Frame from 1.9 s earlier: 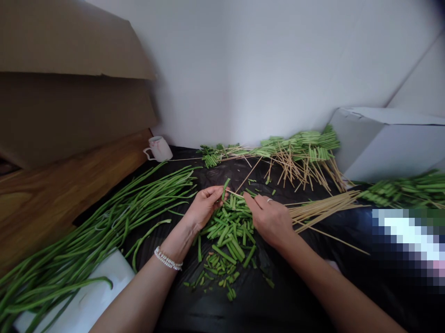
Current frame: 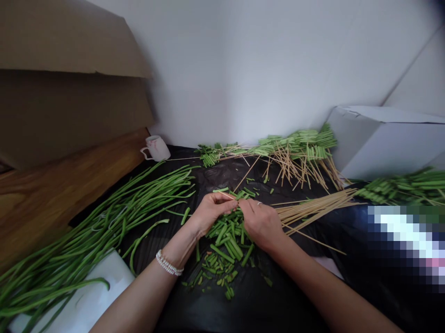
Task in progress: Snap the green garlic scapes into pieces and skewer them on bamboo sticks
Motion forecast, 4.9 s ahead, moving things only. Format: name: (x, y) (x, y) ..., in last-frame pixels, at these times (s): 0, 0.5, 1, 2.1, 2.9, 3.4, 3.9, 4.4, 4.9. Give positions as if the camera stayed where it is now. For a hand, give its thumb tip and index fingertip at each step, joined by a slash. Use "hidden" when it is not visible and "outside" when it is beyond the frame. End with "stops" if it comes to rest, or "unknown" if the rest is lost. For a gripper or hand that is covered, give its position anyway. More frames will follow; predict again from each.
bamboo skewer: (241, 202) (248, 189) (246, 191) (242, 195) (241, 196) (241, 197) stops
short green garlic scape piece: (239, 197) (243, 184) (240, 187) (237, 190) stops
short green garlic scape piece: hidden hidden (222, 191) (217, 180) (217, 180) (219, 181) (219, 182) (223, 184) (232, 190)
left hand: (239, 203)/(237, 202) (235, 202)/(232, 199) (222, 198)/(223, 195) (215, 187)/(216, 181) (215, 186)/(215, 181) (217, 187)/(217, 183) (219, 188)/(218, 186) (222, 191)/(221, 188) (232, 196)/(230, 194)
right hand: (244, 206)/(241, 208) (257, 196)/(252, 191) (254, 199)/(249, 194) (251, 201)/(245, 196) (252, 204)/(245, 199) (251, 205)/(244, 201) (251, 206)/(245, 204) (250, 207)/(245, 209) (249, 206)/(243, 205)

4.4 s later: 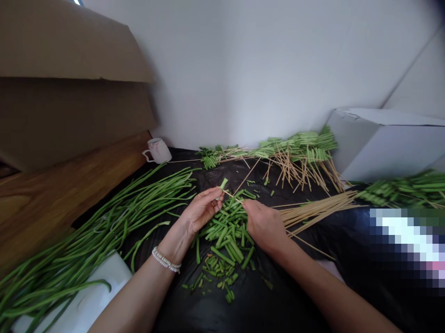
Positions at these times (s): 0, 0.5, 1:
bamboo skewer: (241, 202) (240, 201) (249, 191)
short green garlic scape piece: (237, 196) (236, 195) (244, 185)
short green garlic scape piece: (223, 186) (232, 192) (240, 184)
left hand: (222, 193)/(221, 190) (232, 198)/(230, 196) (234, 209)/(235, 203)
right hand: (250, 209)/(245, 211) (249, 207)/(243, 207) (258, 198)/(252, 195)

